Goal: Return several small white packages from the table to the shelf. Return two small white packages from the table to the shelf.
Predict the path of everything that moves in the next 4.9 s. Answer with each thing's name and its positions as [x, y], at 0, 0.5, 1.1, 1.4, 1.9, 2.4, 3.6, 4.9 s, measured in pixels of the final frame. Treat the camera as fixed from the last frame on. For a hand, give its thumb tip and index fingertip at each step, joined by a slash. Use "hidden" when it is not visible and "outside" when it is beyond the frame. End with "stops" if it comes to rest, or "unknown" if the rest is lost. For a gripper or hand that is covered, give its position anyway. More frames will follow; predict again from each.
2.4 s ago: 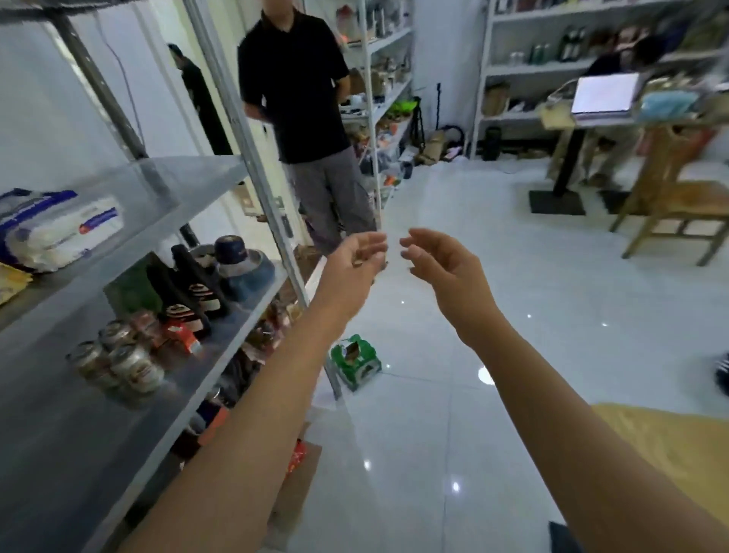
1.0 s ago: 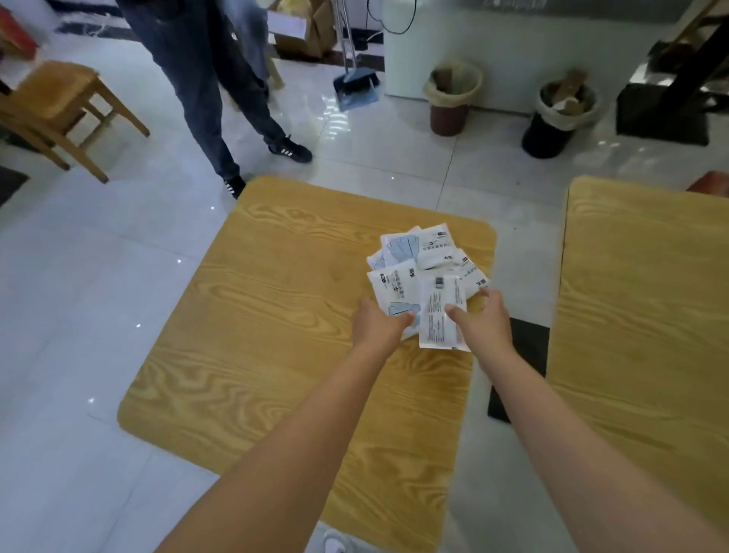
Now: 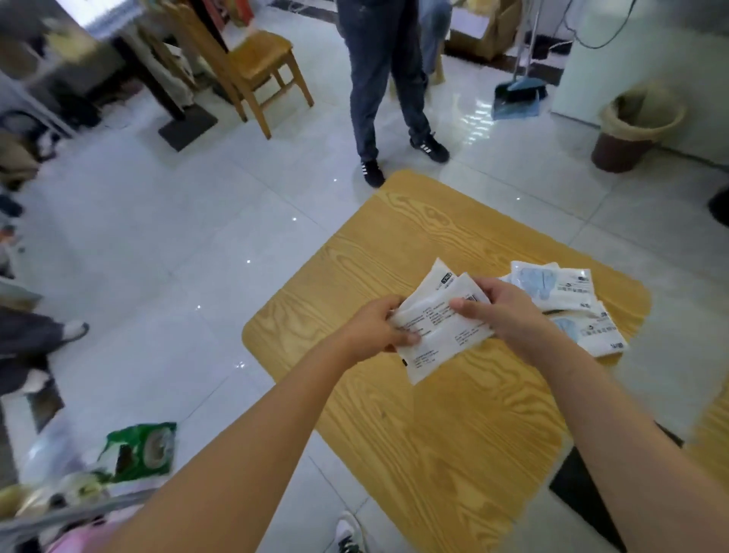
small white packages (bunch): [442, 323] [11, 373] hidden hidden hidden hidden hidden hidden
left hand: [417, 340]/[418, 314] outside unknown
right hand: [451, 305]/[449, 289] outside/[25, 325] unknown

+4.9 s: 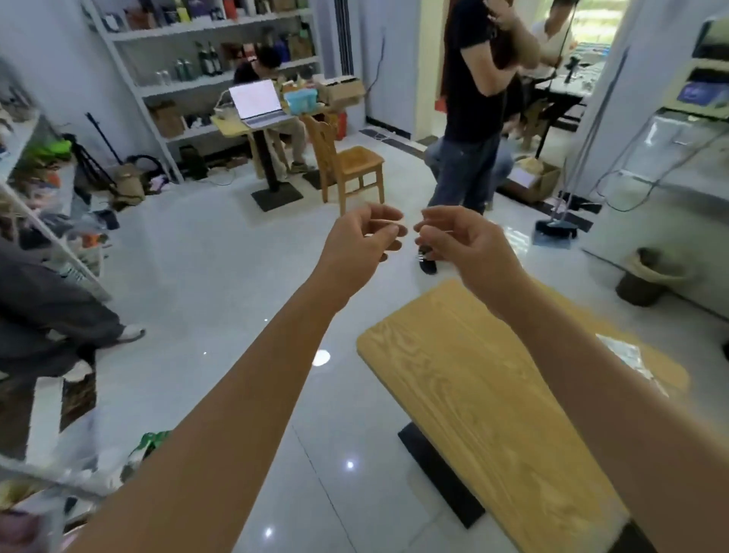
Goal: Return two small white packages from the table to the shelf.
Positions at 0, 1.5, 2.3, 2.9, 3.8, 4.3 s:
small white packages (bunch): [621, 351] [578, 344] [348, 265] outside outside outside
left hand: [390, 226]/[399, 218] [583, 343]/[572, 346] [339, 292]/[325, 263] outside outside outside
right hand: [424, 230]/[422, 215] [583, 348]/[589, 347] [359, 268]/[357, 256] outside outside outside

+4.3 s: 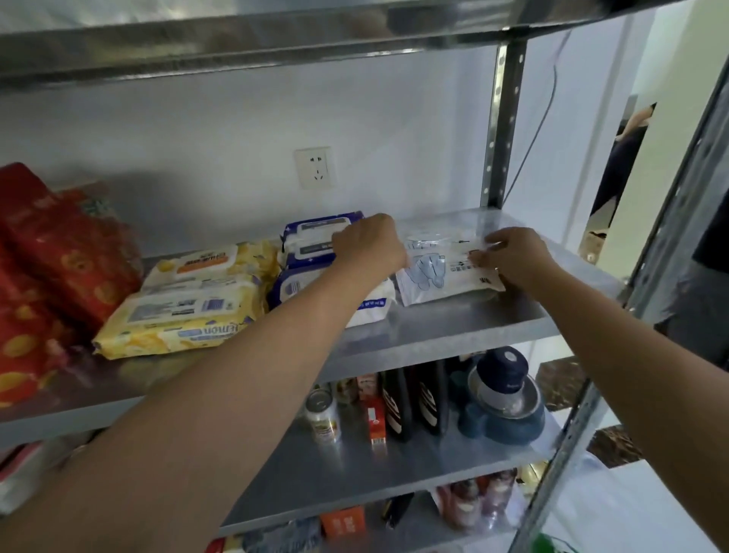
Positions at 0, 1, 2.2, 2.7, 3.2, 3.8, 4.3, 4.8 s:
small white packages (bunch): [448, 268] [438, 249] stops
left hand: [408, 265]/[390, 244] [487, 334]/[490, 325] unknown
right hand: [464, 258]/[484, 242] [527, 344]/[528, 328] unknown

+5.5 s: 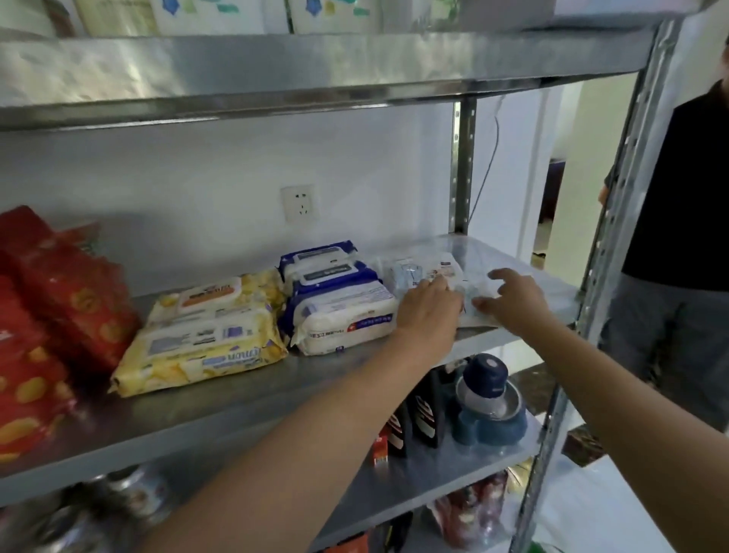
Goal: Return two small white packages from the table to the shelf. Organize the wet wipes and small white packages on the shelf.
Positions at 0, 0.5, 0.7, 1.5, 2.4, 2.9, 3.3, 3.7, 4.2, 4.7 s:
small white package with blue shoe picture: [469, 306] [429, 306] stops
yellow wet wipes pack: [199, 349] [199, 349] [199, 349] [185, 354] [175, 356] [179, 344] [168, 347] [152, 354] [180, 344] [180, 344]
left hand: [446, 320]/[456, 304] [389, 310]/[398, 291] [293, 313]/[300, 299] [185, 364]/[190, 345] [210, 380]/[208, 307] [225, 355]/[235, 307] [229, 360]/[241, 310] [236, 350]/[246, 306] [289, 277]/[293, 264] [351, 338]/[334, 296]
right hand: [471, 302]/[488, 277] [383, 248]/[388, 233] [306, 258]/[310, 241] [200, 369]/[206, 333] [212, 333]/[224, 321] [204, 285]/[216, 284] [202, 286]/[224, 293] [212, 281]/[219, 271] [352, 247]/[342, 247] [358, 310]/[345, 294]

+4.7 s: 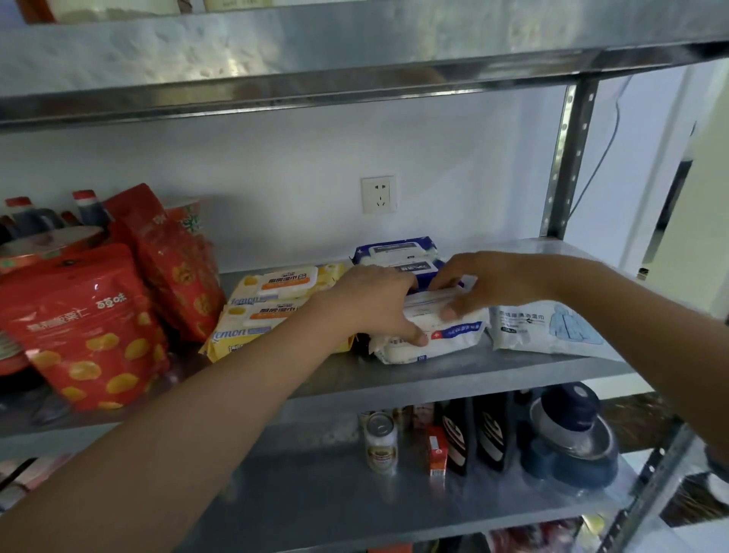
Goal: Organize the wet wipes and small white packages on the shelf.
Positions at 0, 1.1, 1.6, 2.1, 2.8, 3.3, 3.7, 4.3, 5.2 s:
blue and white wet wipes pack: [431, 327] [433, 270] [434, 261] [438, 329] [434, 327] [434, 327] [434, 327] [434, 327] [410, 317]
blue and white wet wipes pack: [410, 270] [410, 270] [410, 270] [410, 270] [413, 270] [422, 267] [407, 200] [412, 245] [391, 265]
left hand: [427, 342]/[412, 294] [409, 239]/[409, 253] [418, 270]/[395, 177] [430, 345]/[426, 298] [403, 287]/[387, 253] [424, 289]/[412, 244] [405, 178]/[372, 198] [415, 259]/[403, 208] [334, 254]/[340, 247]
right hand: [440, 314]/[425, 294] [454, 223]/[470, 208] [457, 254]/[447, 246] [451, 297]/[459, 293] [426, 246]/[435, 254] [432, 256]/[434, 249] [408, 214]/[446, 167] [426, 212]/[433, 227] [405, 324]/[395, 281]

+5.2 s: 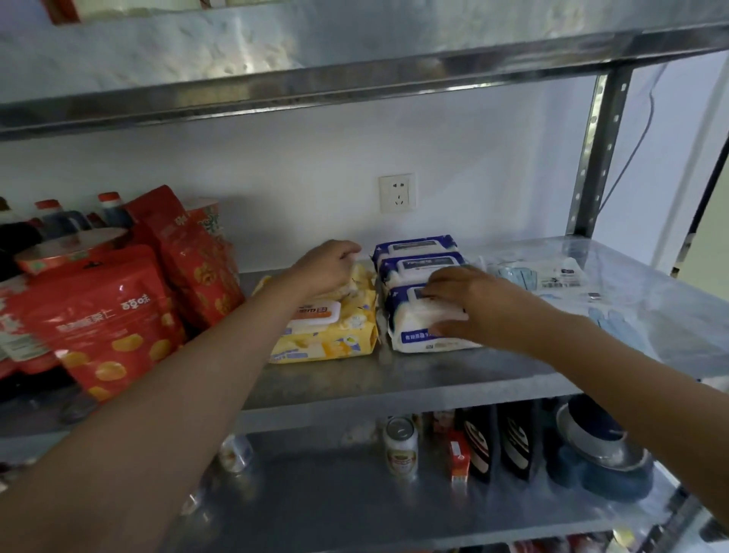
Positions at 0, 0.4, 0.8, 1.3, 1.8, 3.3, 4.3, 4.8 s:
small white packages (bunch): [539, 276] [539, 276] [539, 276] [539, 276] [539, 276] [527, 196] [564, 319] [542, 292]
small white package with blue shoe picture: [604, 323] [604, 323] [604, 323] [604, 323] [631, 303] [656, 317] stops
yellow wet wipes pack: [317, 328] [314, 328] [310, 325] [278, 331] stops
left hand: [353, 254]/[359, 247] [355, 279]/[338, 261] [376, 344]/[369, 279] [491, 260]/[491, 247] [551, 342]/[546, 274] [543, 170]/[509, 184] [569, 364]/[569, 282] [544, 335]/[545, 268]
right hand: [428, 327]/[417, 282] [419, 338]/[406, 267] [403, 332]/[390, 271] [597, 245]/[599, 237] [586, 292]/[587, 278] [594, 174]/[600, 183] [586, 309]/[579, 293] [565, 283]/[571, 291]

